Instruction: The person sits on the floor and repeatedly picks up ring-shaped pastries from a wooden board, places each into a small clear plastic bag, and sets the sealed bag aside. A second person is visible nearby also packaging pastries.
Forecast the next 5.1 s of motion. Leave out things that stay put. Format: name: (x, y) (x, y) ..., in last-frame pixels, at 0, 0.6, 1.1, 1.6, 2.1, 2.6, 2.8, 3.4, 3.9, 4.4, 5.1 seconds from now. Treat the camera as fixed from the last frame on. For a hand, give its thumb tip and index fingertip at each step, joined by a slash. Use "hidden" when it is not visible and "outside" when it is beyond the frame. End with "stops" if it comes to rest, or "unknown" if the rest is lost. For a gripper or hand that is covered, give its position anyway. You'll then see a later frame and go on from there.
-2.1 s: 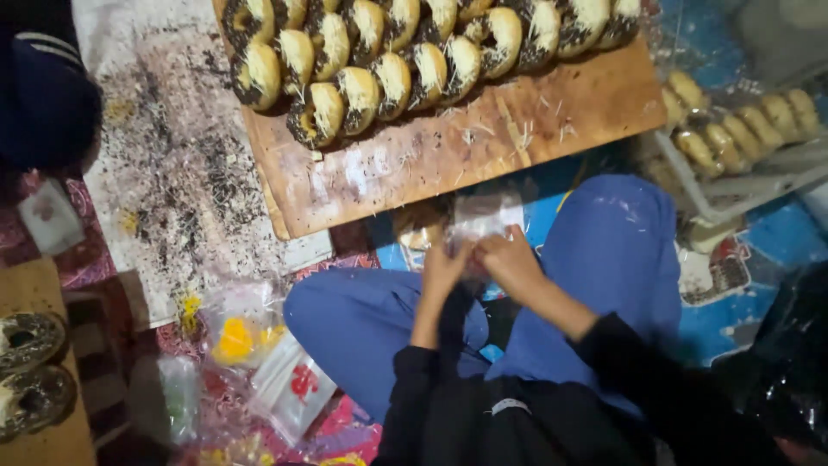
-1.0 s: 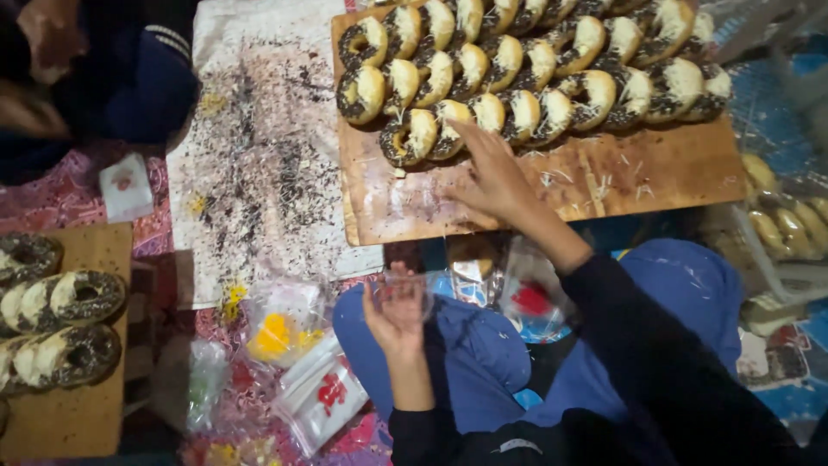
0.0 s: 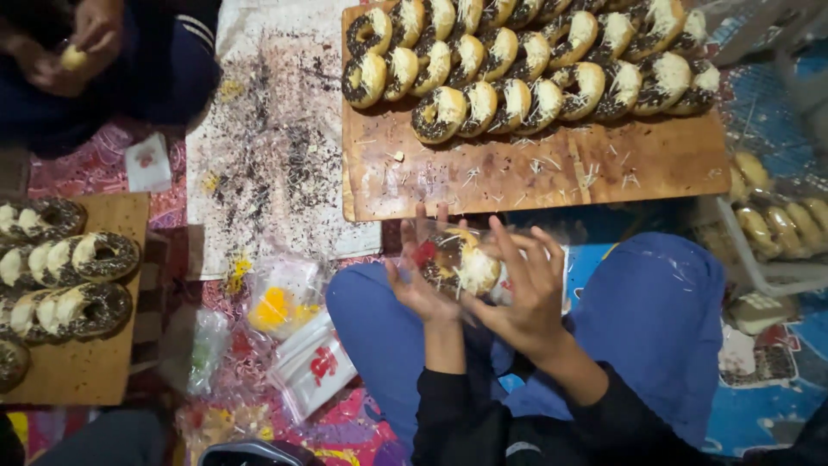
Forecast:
chocolate and cheese donut: (461, 264) (510, 323) (539, 348) (524, 352) (524, 354) (371, 281) (436, 278) (488, 325) (409, 306) (459, 248) (463, 252)
clear plastic bag with red logo: (446, 259) (503, 312) (539, 342) (528, 348) (527, 351) (371, 281) (435, 277) (487, 329) (409, 306) (459, 248) (463, 252)
left hand: (387, 261)/(403, 221) (462, 263)/(457, 243) (508, 300)/(513, 289) (514, 316)/(516, 299) (513, 319)/(512, 308) (357, 311)/(355, 281) (412, 312)/(400, 276) (450, 290)/(461, 298) (386, 324)/(385, 327) (436, 250)/(432, 254) (453, 241)/(429, 242)
right hand: (460, 292)/(493, 220) (489, 289)/(484, 273) (516, 304)/(510, 281) (514, 308)/(514, 291) (517, 313)/(518, 301) (676, 243)/(685, 196) (465, 335)/(477, 272) (507, 309)/(504, 267) (438, 312)/(439, 316) (539, 279)/(544, 267) (483, 276)/(478, 268)

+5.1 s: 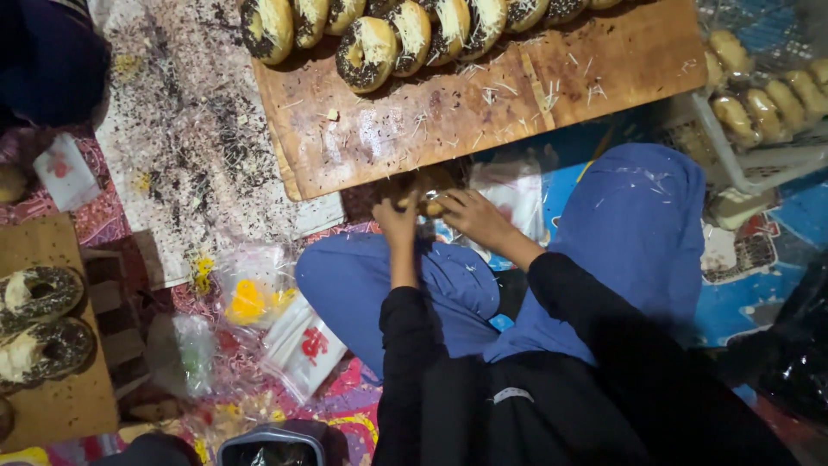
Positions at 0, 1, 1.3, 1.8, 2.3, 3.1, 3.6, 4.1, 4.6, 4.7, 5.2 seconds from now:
chocolate and cheese donut: (428, 201) (363, 285) (371, 304) (415, 201) hidden hidden hidden hidden hidden hidden hidden
chocolate and cheese donut: (366, 54) (366, 54) (366, 54) (366, 54) (366, 54) (366, 54) (366, 54) (367, 91) (425, 239) (422, 243) (453, 250)
clear plastic bag with red logo: (428, 201) (363, 285) (371, 304) (415, 201) hidden hidden hidden hidden hidden hidden hidden
clear plastic bag with red logo: hidden hidden hidden hidden (500, 214) (536, 205) (366, 239) (314, 221) (410, 231) (408, 237) (448, 243)
left hand: (417, 189)/(393, 195) (347, 313)/(346, 319) (356, 330)/(358, 339) (375, 207)/(364, 209) (444, 196)/(423, 196) (553, 270)/(564, 251) (323, 233)/(332, 220) (253, 246)/(286, 208) (350, 251)/(363, 188) (362, 250)/(362, 195) (408, 228)/(425, 206)
right hand: (452, 224)/(445, 216) (409, 273)/(406, 277) (409, 303)/(415, 305) (496, 205)/(497, 194) (507, 204)/(505, 204) (514, 235)/(517, 194) (408, 259)/(388, 221) (365, 127)/(381, 17) (417, 265)/(450, 191) (424, 289)/(443, 197) (478, 301)/(471, 290)

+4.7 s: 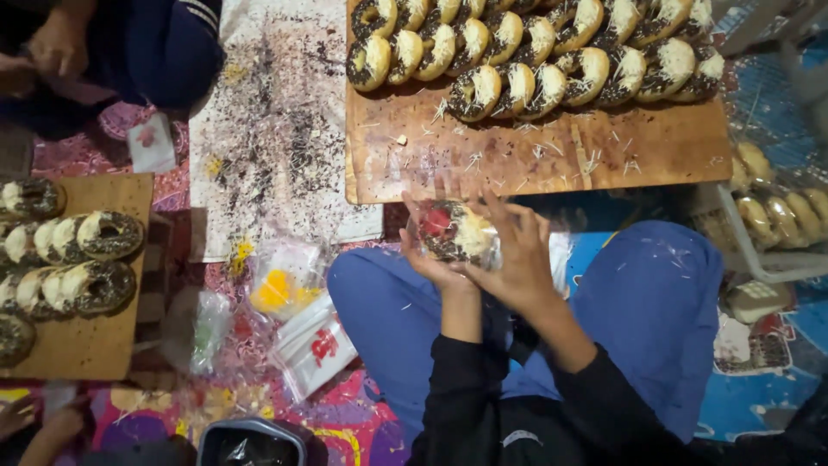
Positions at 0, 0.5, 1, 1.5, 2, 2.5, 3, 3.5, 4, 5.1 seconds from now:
chocolate and cheese donut: (459, 233) (484, 247) (554, 334) (546, 337) (445, 260) (500, 298) (477, 331) (398, 284) (407, 278) (442, 230)
clear plastic bag with red logo: (448, 228) (484, 244) (563, 330) (559, 336) (449, 261) (504, 303) (482, 336) (399, 283) (407, 277) (442, 230)
left hand: (404, 234)/(412, 192) (443, 232)/(461, 216) (527, 288)/(535, 287) (531, 300)/(525, 301) (423, 280)/(413, 247) (460, 266)/(477, 251) (417, 289)/(434, 293) (360, 302)/(359, 300) (381, 300)/(378, 306) (578, 324)/(592, 304)
right hand: (454, 274)/(488, 189) (502, 287)/(499, 272) (550, 283)/(554, 261) (532, 308)/(543, 290) (564, 282)/(583, 208) (489, 301)/(495, 255) (479, 288)/(480, 290) (427, 261)/(423, 257) (493, 277)/(493, 269) (545, 286)/(551, 239)

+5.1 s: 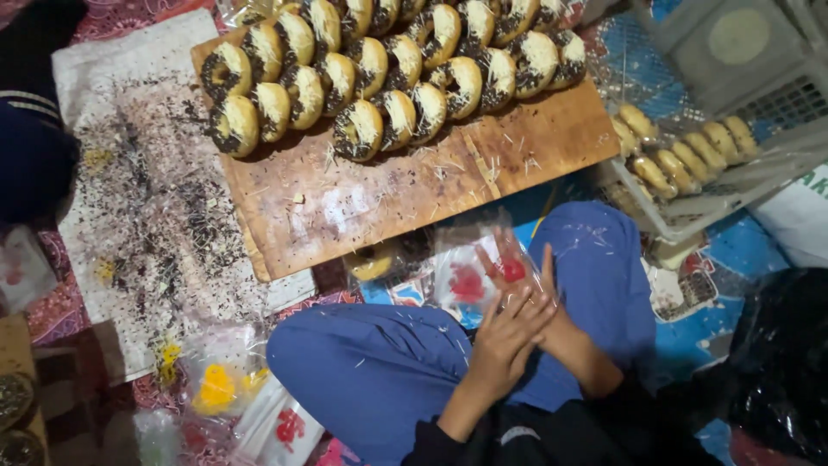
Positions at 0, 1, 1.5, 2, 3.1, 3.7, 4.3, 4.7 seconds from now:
chocolate and cheese donut: (358, 131) (368, 199) (475, 354) (429, 314) (360, 371) (398, 388) (342, 364) (372, 280)
clear plastic bag with red logo: (508, 265) (316, 263) (400, 273) (414, 283) (349, 347) (403, 370) (353, 355) (383, 277)
left hand: (530, 332)/(538, 308) (259, 300)/(286, 259) (356, 288)/(386, 243) (374, 279)/(376, 246) (318, 365)/(307, 326) (360, 346)/(378, 341) (334, 383)/(335, 386) (369, 300)/(361, 304)
right hand: (492, 296)/(484, 249) (384, 224)/(382, 123) (457, 334)/(497, 245) (453, 341)/(442, 334) (570, 233)/(564, 193) (398, 360)/(384, 323) (391, 342)/(390, 342) (398, 283)/(403, 260)

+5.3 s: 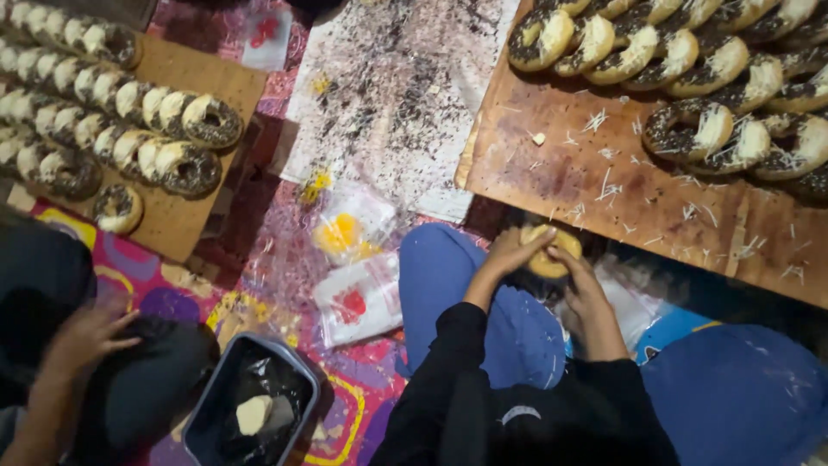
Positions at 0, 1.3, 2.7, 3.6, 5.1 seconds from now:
chocolate and cheese donut: (551, 251) outside hidden hidden hidden
chocolate and cheese donut: (686, 132) (686, 132) (686, 132) (686, 132) (635, 299)
clear plastic bag with red logo: (551, 251) outside hidden hidden hidden
clear plastic bag with red logo: hidden hidden (618, 309) (673, 298) (634, 293)
left hand: (551, 238)/(524, 241) (636, 371)/(632, 302) (541, 324)/(536, 307) (655, 299)/(658, 298) (564, 262)/(599, 222)
right hand: (549, 257)/(545, 246) outside (618, 306)/(624, 295) (650, 333)/(647, 324) (609, 330)/(719, 277)

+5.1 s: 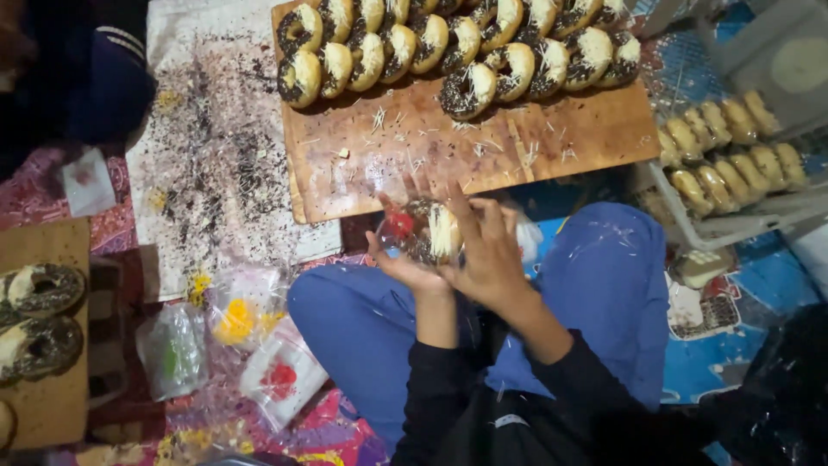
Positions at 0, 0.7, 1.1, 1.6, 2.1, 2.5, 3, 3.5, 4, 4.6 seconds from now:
chocolate and cheese donut: (428, 233) (497, 301) (520, 328) (374, 274) (417, 289) (378, 274) (407, 244) (423, 240) stops
clear plastic bag with red logo: (414, 229) (494, 296) (522, 324) (373, 274) (417, 294) (378, 275) (407, 244) (423, 240) stops
clear plastic bag with red logo: hidden hidden hidden (502, 244) (502, 244) (502, 244) (502, 244) (503, 240) (398, 229) (355, 218)
left hand: (371, 236)/(386, 191) (453, 241)/(463, 219) (492, 278)/(501, 278) (334, 265)/(342, 237) (377, 274)/(383, 259) (338, 282)/(345, 281) (386, 250)/(380, 259) (514, 255)/(505, 232) (361, 207)/(375, 199) (304, 230)/(330, 213)
right hand: (432, 268)/(456, 184) (474, 273)/(469, 255) (503, 284)/(493, 263) (575, 233)/(572, 188) (428, 293)/(426, 248) (407, 250)/(407, 258) (506, 246)/(511, 243) (513, 280)/(503, 273) (446, 279)/(415, 243) (448, 159)/(453, 130)

